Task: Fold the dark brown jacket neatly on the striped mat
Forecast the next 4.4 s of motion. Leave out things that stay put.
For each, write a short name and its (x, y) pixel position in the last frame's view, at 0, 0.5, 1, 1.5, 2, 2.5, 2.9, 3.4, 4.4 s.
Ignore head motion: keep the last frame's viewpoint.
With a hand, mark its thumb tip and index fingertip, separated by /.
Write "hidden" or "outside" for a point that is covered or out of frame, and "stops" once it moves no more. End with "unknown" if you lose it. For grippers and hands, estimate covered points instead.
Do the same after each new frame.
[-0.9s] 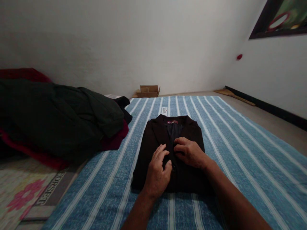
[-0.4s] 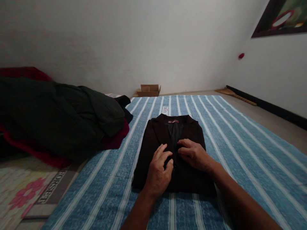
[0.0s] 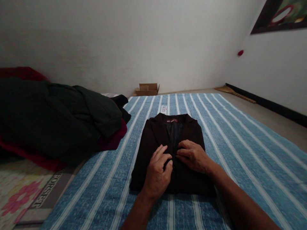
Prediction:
left hand: (169, 161)/(173, 159) (169, 160)/(172, 154) (170, 159)/(173, 152) (176, 163)/(179, 155) (179, 166)/(180, 158) (178, 165)/(180, 157) (180, 166)/(181, 158) (181, 164)/(180, 159) (179, 148)/(175, 139)
right hand: (178, 156)/(178, 157) (177, 156)/(177, 158) (179, 157)/(180, 160) (179, 157)/(181, 161) (184, 144)/(182, 146) (184, 142)/(185, 142) (185, 140)/(185, 137) (175, 140)/(179, 131) (178, 132)/(182, 125)

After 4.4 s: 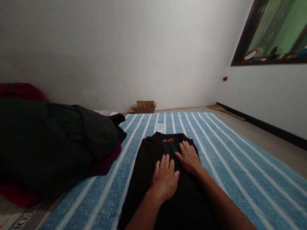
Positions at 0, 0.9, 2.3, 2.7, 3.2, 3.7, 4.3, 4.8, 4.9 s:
dark brown jacket: (168, 178) (166, 182) (165, 184) (166, 183) (167, 183) (167, 182) (174, 177) stops
left hand: (178, 171)/(174, 160) (180, 173)/(177, 159) (180, 174)/(180, 165) (180, 174)/(180, 166) (181, 173)/(180, 165) (180, 173)/(181, 163) (180, 167)/(180, 158) (180, 167)/(180, 160) (179, 167)/(180, 161)
right hand: (176, 153)/(180, 144) (178, 147)/(184, 140) (177, 150)/(183, 140) (177, 155)/(182, 146) (177, 154)/(182, 145) (180, 157)/(184, 149) (183, 158)/(184, 153) stops

